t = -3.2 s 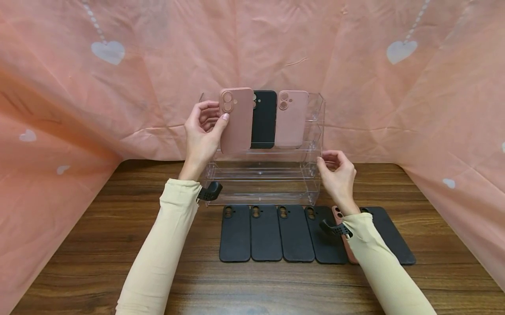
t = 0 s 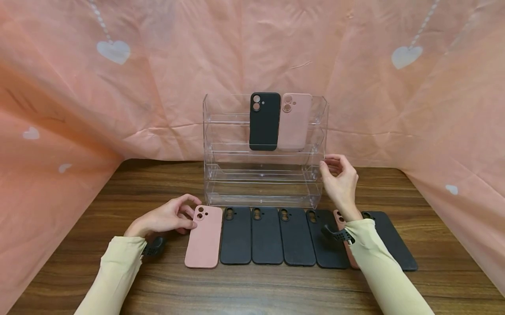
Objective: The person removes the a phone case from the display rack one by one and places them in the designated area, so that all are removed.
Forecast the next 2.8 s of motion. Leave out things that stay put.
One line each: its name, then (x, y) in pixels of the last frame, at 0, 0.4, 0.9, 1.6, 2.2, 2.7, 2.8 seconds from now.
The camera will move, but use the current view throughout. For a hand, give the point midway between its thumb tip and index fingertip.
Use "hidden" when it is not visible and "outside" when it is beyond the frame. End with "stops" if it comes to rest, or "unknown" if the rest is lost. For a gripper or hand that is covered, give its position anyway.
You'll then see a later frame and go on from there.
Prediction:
left hand: (203, 216) (204, 216) (203, 213) (208, 172) (225, 146) (244, 124) (247, 122)

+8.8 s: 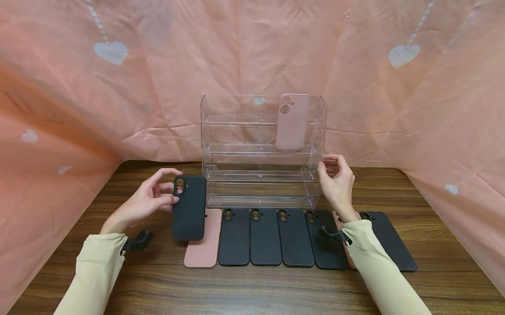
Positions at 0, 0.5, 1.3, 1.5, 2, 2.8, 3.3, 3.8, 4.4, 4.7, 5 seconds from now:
black phone case: (189, 207) (174, 223) (172, 231) (172, 233) (173, 236) (176, 241) stops
left hand: (184, 187) (174, 202) (174, 211) (176, 212) (178, 215) (176, 204) (184, 184) (200, 170) (228, 159) (238, 155) (250, 149)

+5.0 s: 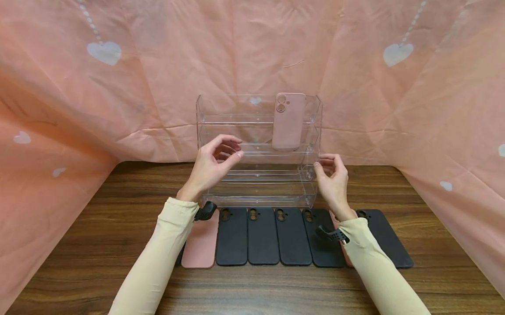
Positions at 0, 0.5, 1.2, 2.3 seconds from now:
left hand: (247, 148) (265, 134) (278, 117) (284, 117)

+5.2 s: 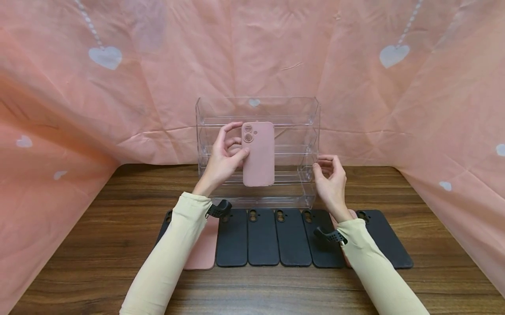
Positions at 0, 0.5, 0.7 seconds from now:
pink phone case: (258, 154) (245, 163) (241, 167)
left hand: (249, 136) (236, 145) (232, 148)

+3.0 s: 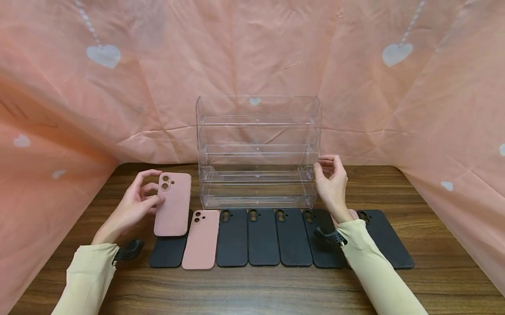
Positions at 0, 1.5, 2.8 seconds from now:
pink phone case: (173, 204) (140, 233) (141, 237)
left hand: (169, 185) (144, 211) (146, 220)

